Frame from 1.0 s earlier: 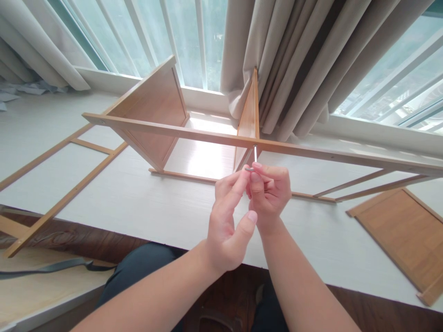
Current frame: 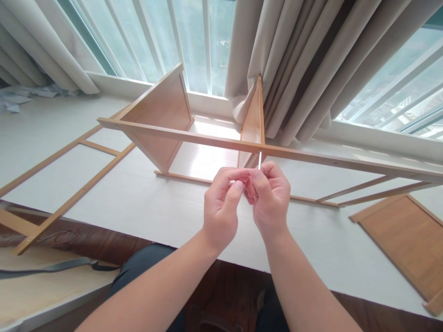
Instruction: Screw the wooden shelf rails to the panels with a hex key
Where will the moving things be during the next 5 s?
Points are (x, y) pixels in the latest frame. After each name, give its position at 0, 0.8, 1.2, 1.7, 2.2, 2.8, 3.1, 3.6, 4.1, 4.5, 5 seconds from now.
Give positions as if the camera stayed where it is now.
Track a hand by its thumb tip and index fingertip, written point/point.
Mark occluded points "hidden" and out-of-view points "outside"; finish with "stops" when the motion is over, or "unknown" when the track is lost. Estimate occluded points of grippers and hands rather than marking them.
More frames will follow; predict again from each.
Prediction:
left hand: (243, 181)/(257, 177) (243, 183)/(254, 176) (244, 183)/(253, 180) (239, 179)/(247, 176) (237, 180)/(245, 176) (238, 181)/(247, 178) (240, 182)/(249, 179) (242, 183)/(251, 180) (248, 184)/(246, 163) (251, 185)/(250, 167) (252, 186)/(252, 168)
right hand: (253, 169)/(260, 183) (251, 166)/(263, 190) (250, 168)/(265, 192) (248, 163)/(256, 192) (250, 163)/(253, 191) (246, 165)/(254, 191) (246, 168)/(260, 191) (250, 169)/(259, 191) stops

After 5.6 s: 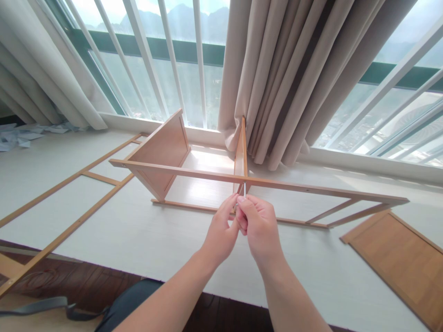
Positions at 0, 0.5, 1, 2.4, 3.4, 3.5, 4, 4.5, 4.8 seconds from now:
left hand: (241, 214)/(243, 195) (240, 215)/(243, 197) (242, 213)/(243, 196) (241, 217)/(244, 204) (239, 217)/(241, 195) (240, 217)/(241, 195) (240, 217)/(241, 195) (241, 217)/(244, 202) (242, 217)/(244, 202)

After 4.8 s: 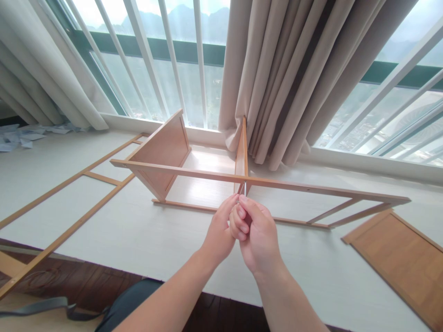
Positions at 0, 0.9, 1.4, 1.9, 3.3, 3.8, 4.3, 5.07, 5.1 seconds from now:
small metal hex key: (245, 190) (246, 191) (245, 191) (245, 190) (261, 202) stops
left hand: (242, 217)/(244, 202) (242, 215)/(243, 196) (243, 214)/(243, 196) (242, 214)/(244, 196) (227, 210)/(231, 197) (228, 217)/(232, 205) (227, 219)/(235, 209) (234, 231)/(225, 241) (234, 235)/(224, 246)
right hand: (241, 193)/(244, 219) (236, 196)/(246, 219) (239, 195)/(245, 219) (240, 195)/(244, 222) (263, 206)/(266, 214) (262, 204)/(264, 212) stops

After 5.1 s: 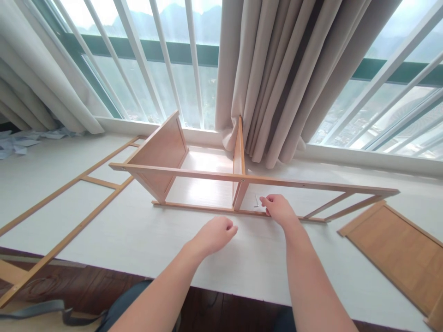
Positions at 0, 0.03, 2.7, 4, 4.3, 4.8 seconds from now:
left hand: (234, 229)/(225, 239) (234, 233)/(224, 244) outside outside outside outside

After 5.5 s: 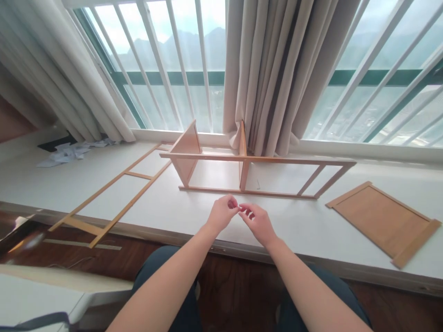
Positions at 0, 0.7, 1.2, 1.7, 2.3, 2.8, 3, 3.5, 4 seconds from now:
small metal screw: (239, 207) (241, 195) (241, 198) (243, 196) (242, 194) (241, 194) (241, 194) (242, 196) hidden
left hand: (238, 209)/(237, 209) (237, 194)/(236, 191) (237, 192)/(240, 190) stops
right hand: (241, 211)/(239, 206) (243, 198)/(240, 198) (243, 198)/(243, 200) (248, 199)/(242, 199) (245, 197)/(240, 198) (244, 196)/(240, 197) (245, 196)/(242, 197) (245, 196)/(246, 190) (244, 195)/(246, 193)

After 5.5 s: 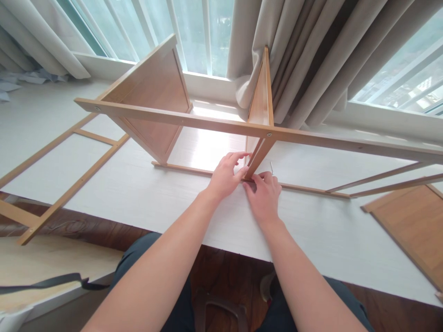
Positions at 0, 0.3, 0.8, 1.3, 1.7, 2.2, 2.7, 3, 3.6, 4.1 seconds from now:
small metal hex key: (271, 168) (271, 168) (271, 168) (271, 168) (270, 166) (269, 165) (271, 167) (272, 170) (274, 196) (276, 227)
wooden shelf frame with two panels: (260, 131) (260, 131) (260, 131) (260, 131) (260, 131) (260, 131) (260, 131) (260, 131) (265, 206) (291, 315)
left hand: (245, 168)/(249, 156) (243, 169)/(250, 154) (243, 169)/(248, 156) (234, 175)/(243, 170) (243, 185)/(243, 177) (243, 183)/(243, 177) (241, 183)/(241, 180) (240, 189)/(239, 187) (243, 225)/(241, 220) (243, 251)/(240, 245)
right hand: (247, 183)/(248, 179) (247, 183)/(248, 178) (247, 183)/(247, 179) (268, 178)/(263, 170) (272, 175)/(265, 172) (272, 176)/(264, 172) (273, 175)/(266, 173) (273, 176)/(270, 173) (272, 185)/(267, 183) (279, 221)/(272, 219)

